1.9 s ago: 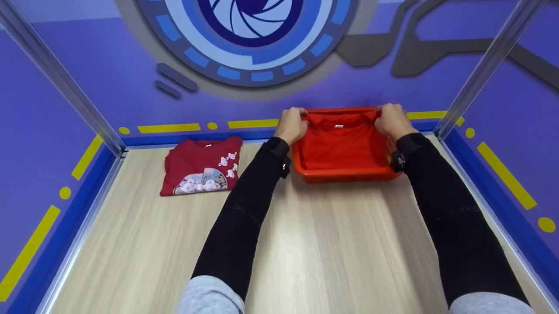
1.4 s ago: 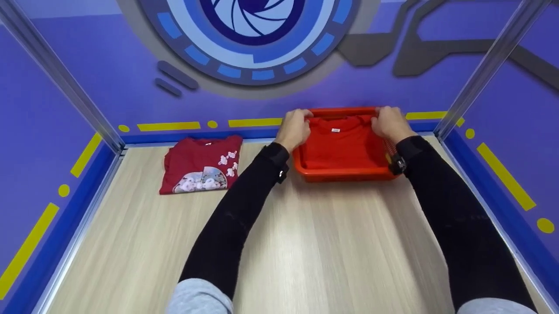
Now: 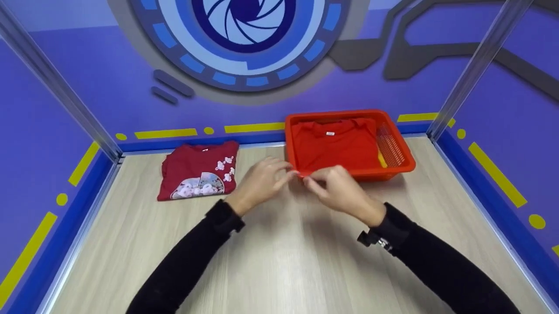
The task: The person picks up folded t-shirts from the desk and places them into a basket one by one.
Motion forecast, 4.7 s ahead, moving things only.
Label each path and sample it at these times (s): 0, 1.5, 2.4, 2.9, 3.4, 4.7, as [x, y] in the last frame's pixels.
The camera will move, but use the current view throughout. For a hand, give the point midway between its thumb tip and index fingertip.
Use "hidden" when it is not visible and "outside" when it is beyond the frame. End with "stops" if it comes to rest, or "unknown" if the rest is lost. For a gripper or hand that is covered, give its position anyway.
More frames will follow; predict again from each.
dark red folded t-shirt with cartoon print: [199, 172] [254, 176] [256, 180] [258, 194] [261, 211] [266, 227]
left hand: [297, 173] [271, 185] [253, 184] [255, 201] [256, 221] [240, 199]
right hand: [309, 187] [286, 208] [280, 184] [284, 200] [287, 217] [308, 197]

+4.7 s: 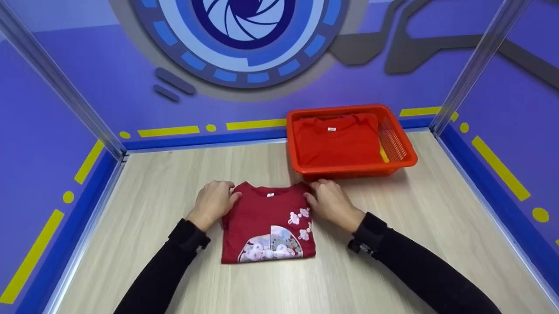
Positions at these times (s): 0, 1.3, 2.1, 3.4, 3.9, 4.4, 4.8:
dark red folded t-shirt with cartoon print: [268, 222] [268, 226] [282, 207] [334, 182] [343, 163] [341, 156] [340, 151]
left hand: [242, 195] [253, 199] [252, 187] [295, 170] [305, 144] [303, 134] [302, 131]
right hand: [310, 193] [300, 196] [313, 177] [372, 153] [375, 133] [369, 126] [369, 126]

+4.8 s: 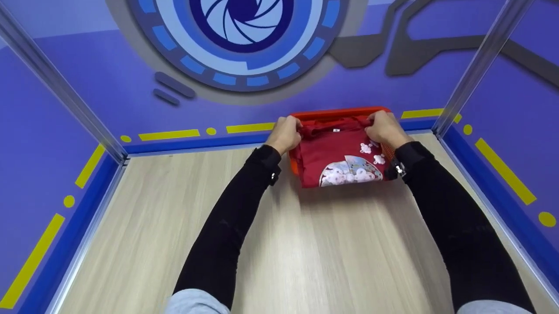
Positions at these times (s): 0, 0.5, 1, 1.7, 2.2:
left hand: [302, 135] [304, 131] [304, 127] [316, 140] [324, 176]
right hand: [369, 129] [369, 126] [366, 125] [361, 132] [355, 167]

